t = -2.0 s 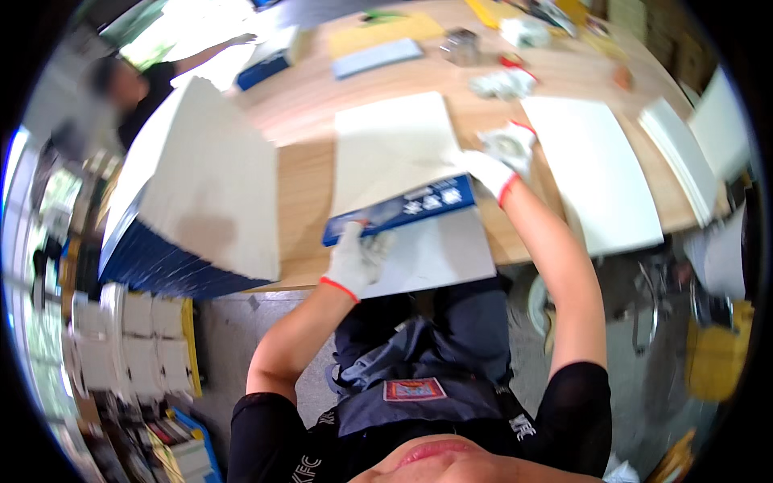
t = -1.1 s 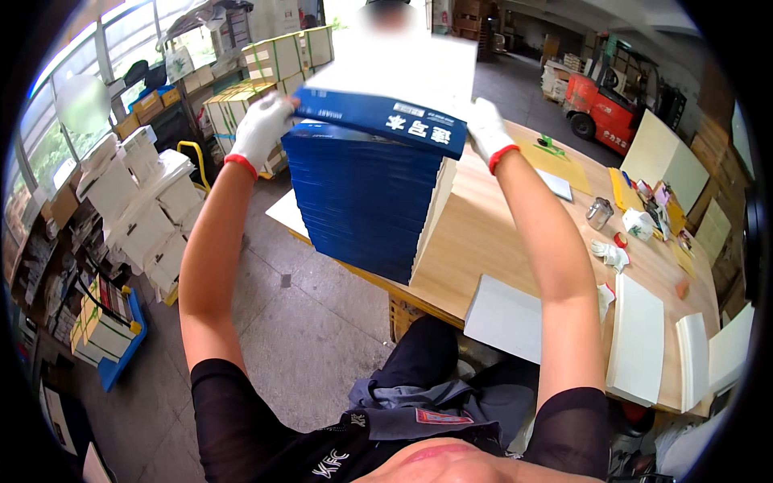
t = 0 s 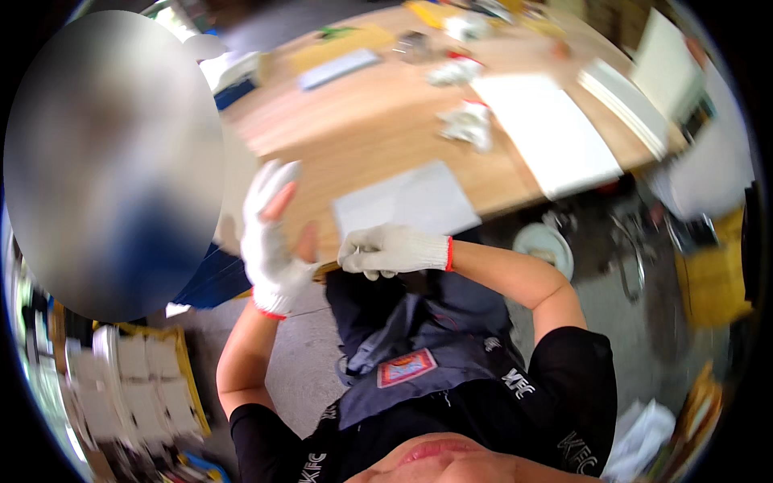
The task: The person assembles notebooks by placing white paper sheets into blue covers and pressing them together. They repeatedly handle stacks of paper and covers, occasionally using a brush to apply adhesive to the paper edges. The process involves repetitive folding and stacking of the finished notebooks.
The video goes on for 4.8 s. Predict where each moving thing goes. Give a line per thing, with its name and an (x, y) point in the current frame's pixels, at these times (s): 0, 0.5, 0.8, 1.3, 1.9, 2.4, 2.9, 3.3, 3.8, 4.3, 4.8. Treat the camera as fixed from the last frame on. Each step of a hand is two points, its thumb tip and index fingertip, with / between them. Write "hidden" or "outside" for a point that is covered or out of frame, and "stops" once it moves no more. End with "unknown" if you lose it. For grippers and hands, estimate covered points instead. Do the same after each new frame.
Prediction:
white paper pad: (546, 130) (546, 130) (552, 133) (549, 107) (401, 131) (371, 165) (369, 169) (368, 170) (373, 170) (370, 170) (369, 165)
blue cover strip with white back: (405, 203) (405, 203) (405, 203) (405, 203) (405, 203) (405, 203) (396, 239) stops
left hand: (303, 218)/(283, 177) (521, 156)/(527, 169) (511, 145)/(511, 156) (516, 109)/(523, 116) (339, 167)/(325, 148) (344, 252)/(314, 225) (348, 258)/(323, 229) (351, 259)/(324, 230) (347, 258)/(322, 228) (351, 256)/(324, 226) (355, 253)/(330, 216)
right hand: (348, 263)/(348, 266) (488, 266)/(480, 273) (503, 255)/(492, 260) (579, 162)/(570, 158) (473, 139)/(463, 141) (448, 186)/(459, 160) (442, 218)/(452, 180) (444, 217)/(453, 181) (443, 217)/(450, 180) (445, 217)/(453, 182) (447, 209)/(456, 175)

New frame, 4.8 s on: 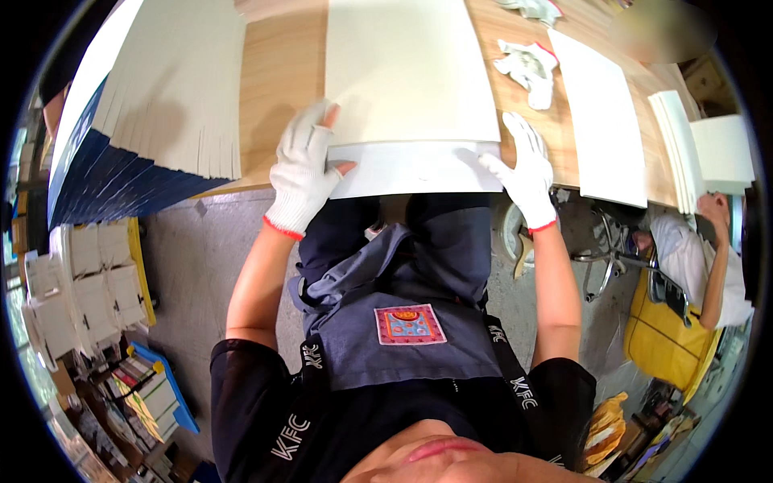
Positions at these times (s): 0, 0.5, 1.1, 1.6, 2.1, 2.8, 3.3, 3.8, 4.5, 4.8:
white paper pad: (408, 66) (409, 68) (414, 55) (410, 55) (408, 63) (417, 60) (420, 60) (431, 60) (414, 60) (421, 61)
blue cover strip with white back: (417, 169) (433, 168) (424, 140) (412, 121) (408, 127) (408, 128) (393, 130) (417, 128) (414, 118) (413, 118)
loose stained white glove with red cuff: (529, 70) (529, 70) (529, 70) (529, 70) (529, 70) (515, 64) (444, 130) (308, 138) (542, 92) (542, 80)
left hand: (353, 168)/(336, 115) (365, 180)/(384, 148) (368, 144)/(351, 128) (357, 118)/(342, 113) (350, 121)/(340, 115) (360, 117)/(435, 124) (365, 115)/(429, 116) (372, 108)/(441, 125) (391, 153)/(429, 134) (331, 143)/(343, 133)
right hand: (483, 156)/(506, 123) (448, 122)/(471, 126) (452, 107)/(459, 117) (449, 118)/(460, 97) (450, 116)/(467, 109) (512, 65)/(521, 53) (450, 165)/(450, 145) (331, 147)/(329, 142) (546, 108)/(546, 86) (518, 104)/(513, 76)

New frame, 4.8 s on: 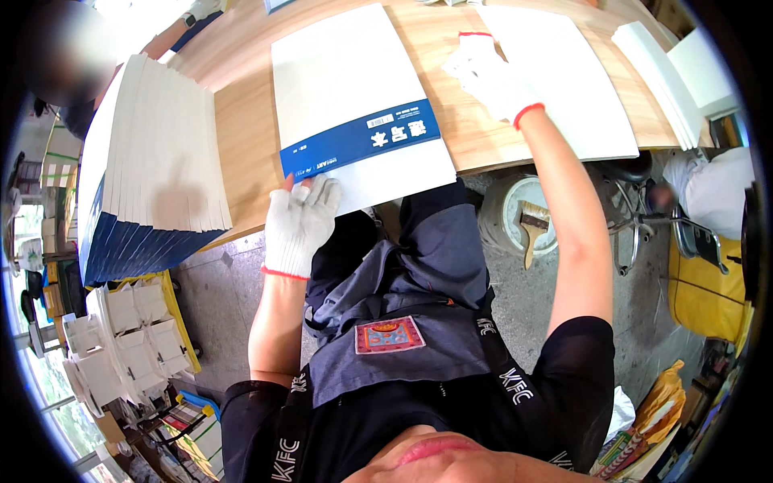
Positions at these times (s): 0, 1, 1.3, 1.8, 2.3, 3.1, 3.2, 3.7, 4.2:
white paper pad: (348, 87) (197, 67) (70, 146) (99, 156) (92, 169) hidden hidden hidden hidden
blue cover strip with white back: (360, 140) (232, 137) (98, 184) (118, 173) (102, 207) hidden hidden hidden hidden
left hand: (292, 183)/(301, 172) (138, 199)/(149, 174) (52, 253)/(58, 244) (84, 241)/(88, 235) (85, 249)/(90, 242) (374, 145)/(363, 111) (488, 117)/(493, 118) (531, 89)/(534, 95) (539, 72)/(536, 76)
right hand: (463, 90)/(448, 66) (327, 7)/outside (109, 71)/(117, 72) (132, 93)/(154, 84) (111, 211)/(98, 187) (397, 241)/(384, 217) (438, 250)/(429, 229) (537, 190)/(534, 166) (634, 146)/(622, 139)

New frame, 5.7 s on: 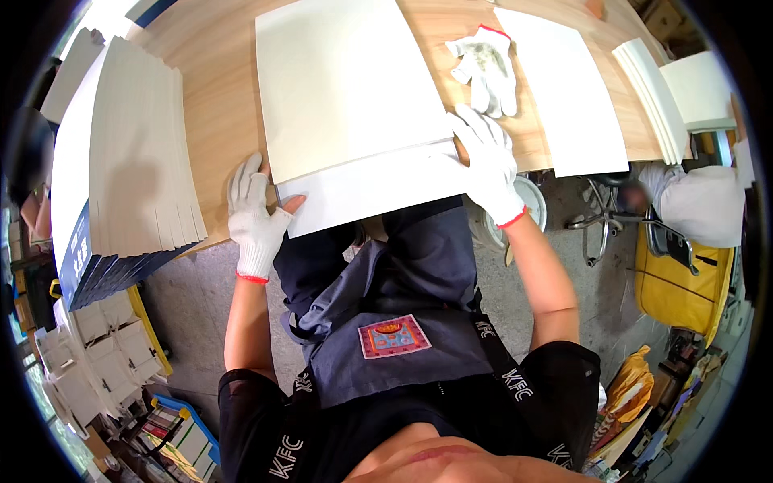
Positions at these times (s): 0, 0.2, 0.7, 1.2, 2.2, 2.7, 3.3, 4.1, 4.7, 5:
white paper pad: (348, 85) (344, 84) (340, 83) (348, 82) (338, 84) (341, 72) (348, 67) (347, 61) (355, 68) (338, 69)
blue cover strip with white back: (372, 190) (373, 189) (370, 190) (373, 189) (381, 182) (359, 135) (353, 146) (343, 145) (370, 142) (347, 145)
loose stained white glove with red cuff: (486, 68) (486, 68) (486, 68) (486, 68) (486, 68) (486, 68) (486, 68) (393, 119) (267, 165) (437, 123)
left hand: (299, 198)/(268, 165) (300, 202)/(271, 166) (299, 201)/(271, 167) (299, 201)/(271, 168) (318, 215)/(326, 174) (307, 145)/(290, 133) (300, 150)/(377, 132) (309, 143)/(367, 124) (358, 137)/(370, 119) (305, 146)/(387, 131)
right hand: (441, 153)/(456, 114) (436, 157)/(453, 118) (436, 158)/(454, 121) (433, 163)/(454, 122) (438, 143)/(443, 110) (398, 117)/(415, 95) (390, 122)/(404, 109) (405, 155)/(404, 147) (287, 191)/(286, 184) (461, 136)/(452, 126)

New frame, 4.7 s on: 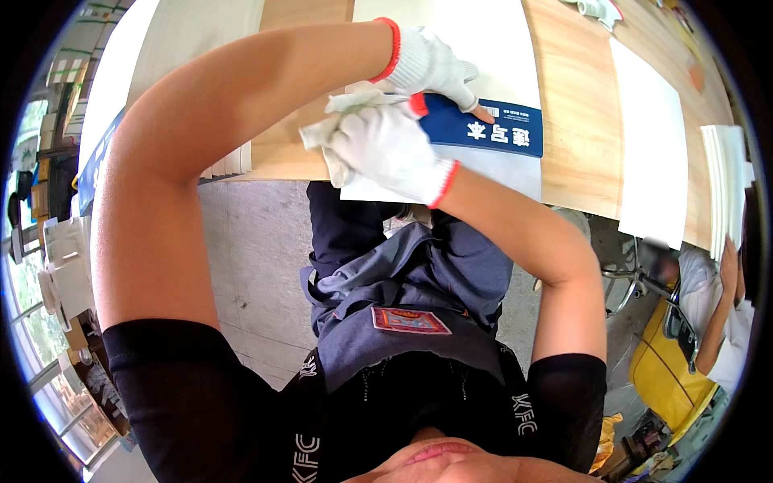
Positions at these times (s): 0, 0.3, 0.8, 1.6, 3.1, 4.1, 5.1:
white paper pad: (465, 46) (447, 40) (451, 45) (451, 44) (137, 60) hidden hidden
white paper pad: (652, 142) (652, 142) (652, 142) (652, 142) (652, 142) (652, 142) (632, 169)
blue cover strip with white back: (453, 126) (432, 122) (463, 119) (444, 111) (148, 96) hidden hidden
loose stained white glove with red cuff: (344, 118) (533, 136) (606, 60) stops
left hand: (445, 117)/(461, 102) (386, 107)/(478, 122) (425, 145)/(462, 128) (363, 124)/(366, 114) (91, 156)/(96, 153) (534, 202)/(538, 170) (642, 166)/(632, 117)
right hand: (353, 148)/(354, 140) (549, 156)/(543, 143) (508, 136)/(509, 101) (540, 114)/(540, 84) outside (469, 246)/(461, 246) (646, 238)/(638, 221)

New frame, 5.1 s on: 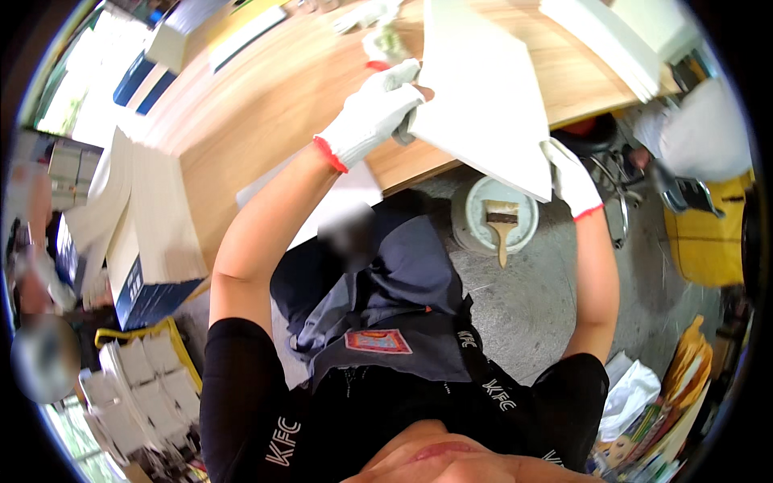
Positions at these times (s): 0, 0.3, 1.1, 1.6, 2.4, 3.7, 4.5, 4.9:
white paper pad: (481, 103) (320, 109) (287, 143) (288, 147) (289, 148) (282, 123) stops
blue cover strip with white back: (338, 199) (338, 199) (309, 217) (309, 220) (308, 219) (297, 182) stops
loose stained white glove with red cuff: (384, 46) (384, 46) (384, 46) (384, 46) (384, 46) (384, 46) (384, 46) (409, 46)
left hand: (419, 96)/(407, 70) (239, 168)/(231, 143) (276, 237)/(250, 218) (272, 241)/(250, 223) (274, 240)/(251, 226) (271, 199)/(261, 192) (266, 207)/(310, 176) (269, 205)/(321, 180)
right hand: (543, 143)/(531, 137) (428, 93)/(420, 89) (376, 171)/(373, 133) (369, 180)/(372, 135) (370, 178)/(369, 136) (332, 156)/(343, 135) (323, 164)/(337, 145) (399, 56)/(404, 45)

